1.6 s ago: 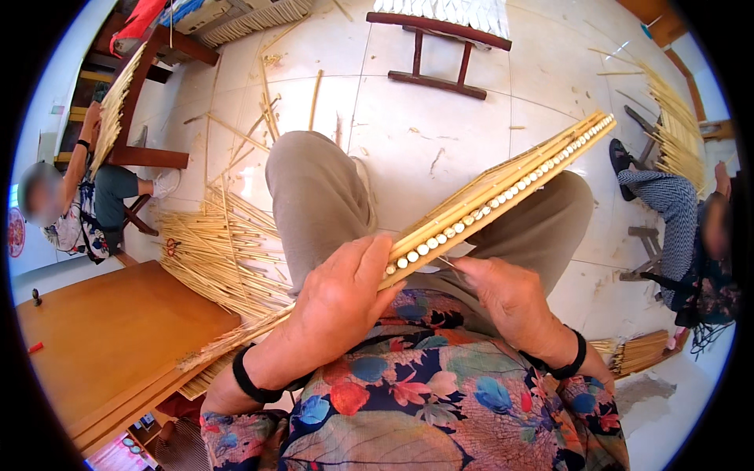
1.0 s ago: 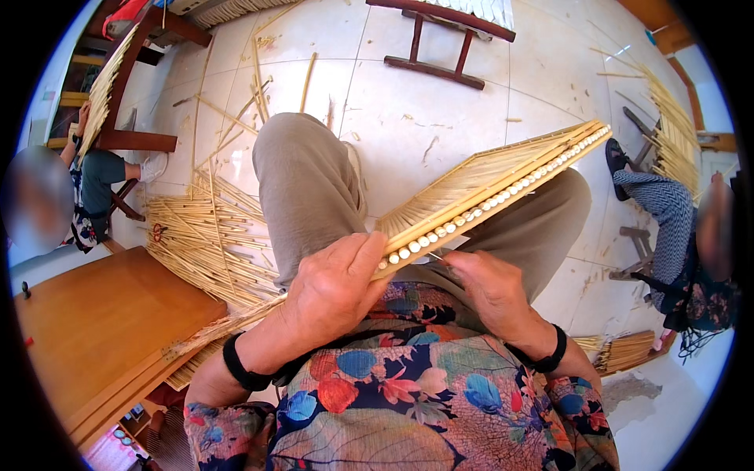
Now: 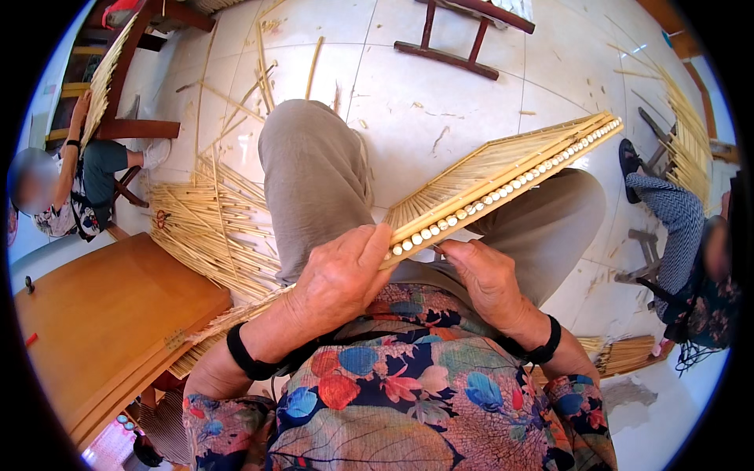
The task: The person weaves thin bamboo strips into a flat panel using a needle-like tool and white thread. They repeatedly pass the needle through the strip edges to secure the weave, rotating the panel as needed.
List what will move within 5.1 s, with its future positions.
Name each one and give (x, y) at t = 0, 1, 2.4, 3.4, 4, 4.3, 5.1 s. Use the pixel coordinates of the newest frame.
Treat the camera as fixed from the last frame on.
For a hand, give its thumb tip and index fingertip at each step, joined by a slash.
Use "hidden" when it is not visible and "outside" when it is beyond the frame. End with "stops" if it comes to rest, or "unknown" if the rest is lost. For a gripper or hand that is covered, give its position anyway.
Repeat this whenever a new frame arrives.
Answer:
woven bamboo strip panel: (489, 183) (485, 180) (496, 189) (501, 177) (512, 184) (519, 181) (474, 103)
metal needle with white thread: (437, 247) (441, 241) (447, 251) (456, 233) hidden hidden (678, 180)
left hand: (386, 265)/(388, 228) (391, 259)/(389, 229) (397, 273)/(400, 232) (387, 250)/(391, 212) (401, 250)/(400, 215) (395, 237)/(394, 205) (313, 172)/(300, 115)
right hand: (447, 261)/(440, 244) (443, 248)/(437, 233) (452, 257)/(446, 247) (459, 242)/(462, 228) (450, 246)/(453, 240) (473, 264)/(473, 260) (657, 228)/(640, 216)

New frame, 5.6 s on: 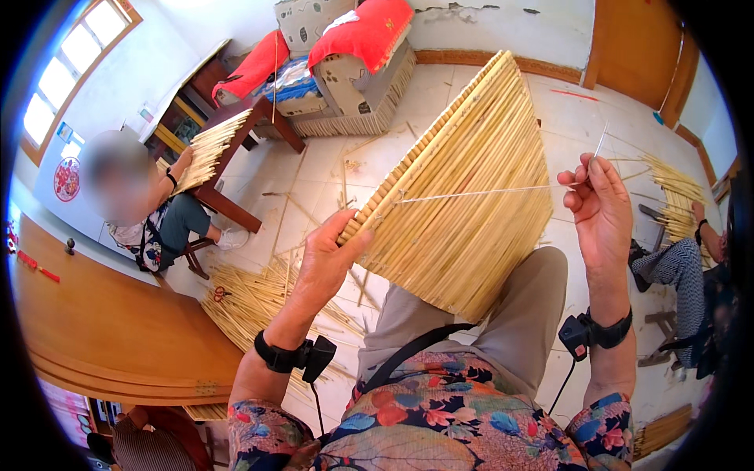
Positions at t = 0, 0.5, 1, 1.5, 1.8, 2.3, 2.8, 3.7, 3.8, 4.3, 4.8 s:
woven bamboo strip panel: (459, 198) (442, 204) (439, 197) (446, 198) (451, 202) (453, 206) (454, 211) (473, 221) (488, 239) (483, 242) (480, 234)
metal needle with white thread: (598, 146) (536, 141) (414, 221) (412, 222) (420, 230) (423, 237) (427, 242) (452, 268) (469, 284) (465, 282) (451, 272)
left hand: (370, 234)/(368, 216) (368, 240)/(366, 224) (371, 257)/(367, 227) (378, 273)/(376, 242) (382, 277)/(380, 253) (385, 283)/(383, 255) (384, 286)/(382, 257) (408, 310)/(406, 272) (419, 317)/(421, 277) (410, 315)/(414, 276) (406, 302)/(403, 268)
right hand: (596, 164)/(583, 154) (544, 157)/(533, 160) (431, 229)/(428, 225) (433, 232)/(425, 223) (445, 242)/(435, 233) (448, 247)/(436, 238) (452, 255)/(442, 244) (478, 283)/(463, 267) (487, 296)/(474, 279) (486, 300)/(477, 282) (474, 290)/(463, 274)

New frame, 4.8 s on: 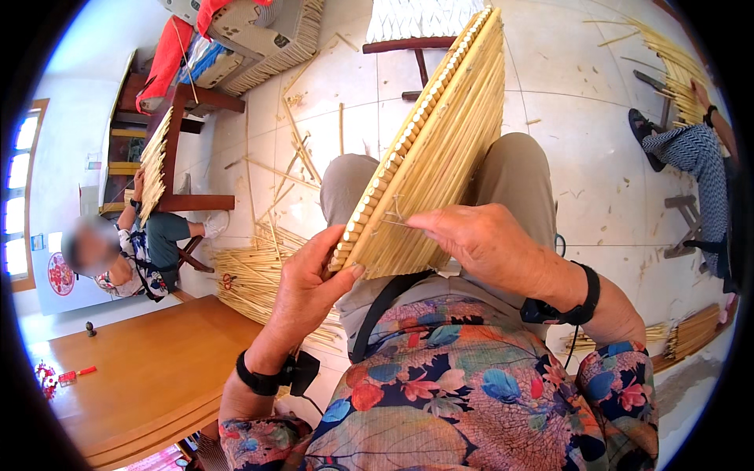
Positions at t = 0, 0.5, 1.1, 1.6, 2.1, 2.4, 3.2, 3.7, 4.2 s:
woven bamboo strip panel: (430, 151) (428, 150) (438, 161) (443, 168) (454, 176) (441, 166) (442, 164) (479, 184) (473, 186)
metal needle with white thread: (397, 223) (406, 227) (415, 231) (430, 233) (449, 247) (435, 227) (428, 228) (461, 257) (463, 259)
left hand: (358, 270)/(344, 227) (364, 275)/(355, 225) (366, 282)/(360, 230) (381, 284)/(374, 234) (393, 282)/(386, 237) (380, 271)/(374, 229) (377, 274)/(371, 227) (415, 297)/(409, 247) (416, 291)/(407, 242)
right hand: (434, 238)/(414, 220) (438, 246)/(420, 226) (456, 246)/(431, 225) (468, 245)/(441, 229) (471, 255)/(458, 242) (453, 236)/(453, 228) (448, 241)/(447, 230) (482, 273)/(471, 256) (486, 277)/(468, 259)

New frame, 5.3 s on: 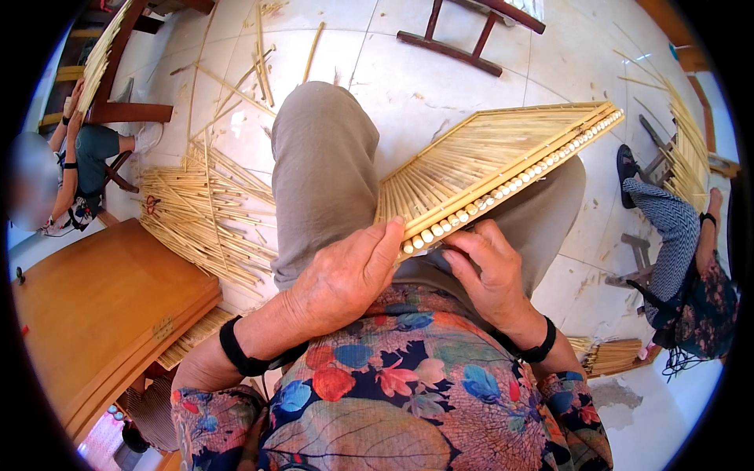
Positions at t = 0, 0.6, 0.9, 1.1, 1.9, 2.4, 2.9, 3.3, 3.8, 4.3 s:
woven bamboo strip panel: (485, 171) (489, 163) (492, 161) (494, 160) (490, 159) (490, 155) (490, 134) (490, 124) stops
metal needle with white thread: (444, 245) (441, 232) (439, 230) (438, 229) (439, 225) (440, 222) (432, 199) (432, 191) stops
left hand: (382, 266)/(397, 217) (381, 261)/(397, 207) (382, 257)/(397, 203) (381, 258)/(397, 202) (383, 250)/(398, 200) (382, 248)/(400, 198) (382, 228)/(390, 175) (380, 221)/(385, 167) stops
right hand: (450, 252)/(447, 234) (454, 247)/(442, 227) (450, 244)/(441, 224) (449, 242)/(442, 222) (449, 238)/(441, 217) (448, 238)/(442, 217) (445, 218)/(435, 196) (447, 208)/(436, 190) stops

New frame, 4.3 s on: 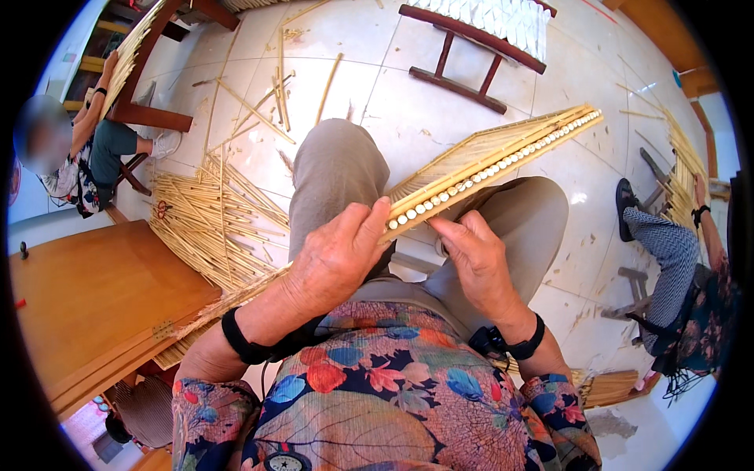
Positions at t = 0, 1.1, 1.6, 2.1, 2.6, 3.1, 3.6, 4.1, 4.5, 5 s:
right hand: (447, 240)/(433, 220) (447, 232)/(428, 215) (433, 234)/(427, 221) (442, 237)/(435, 221) (447, 244)/(434, 226) (442, 246)/(430, 225) (438, 237)/(429, 224) (435, 237)/(428, 220) stops

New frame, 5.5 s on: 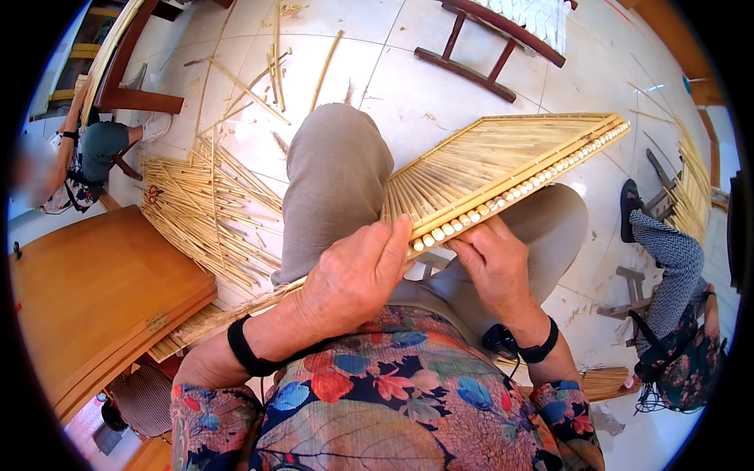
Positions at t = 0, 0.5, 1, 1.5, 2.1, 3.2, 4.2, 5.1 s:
woven bamboo strip panel: (497, 174) (509, 154) (509, 150) (508, 171) (511, 133) (463, 109) (462, 111) (478, 130)
metal needle with white thread: (449, 225) (459, 213) (440, 214) (449, 228) (469, 233) (410, 156) (405, 161) (422, 202)
left hand: (395, 264)/(403, 215) (383, 234)/(392, 189) (395, 232)/(399, 187) (403, 241)/(405, 201) (388, 199)/(389, 161) (343, 165)/(338, 134) (346, 174)/(339, 139) (366, 218)/(369, 174)
right hand: (451, 243)/(453, 227) (477, 216)/(474, 205) (447, 224)/(446, 211) (456, 236)/(455, 232) (485, 253)/(482, 244) (431, 188)/(428, 178) (431, 190)/(427, 179) (445, 226)/(438, 206)

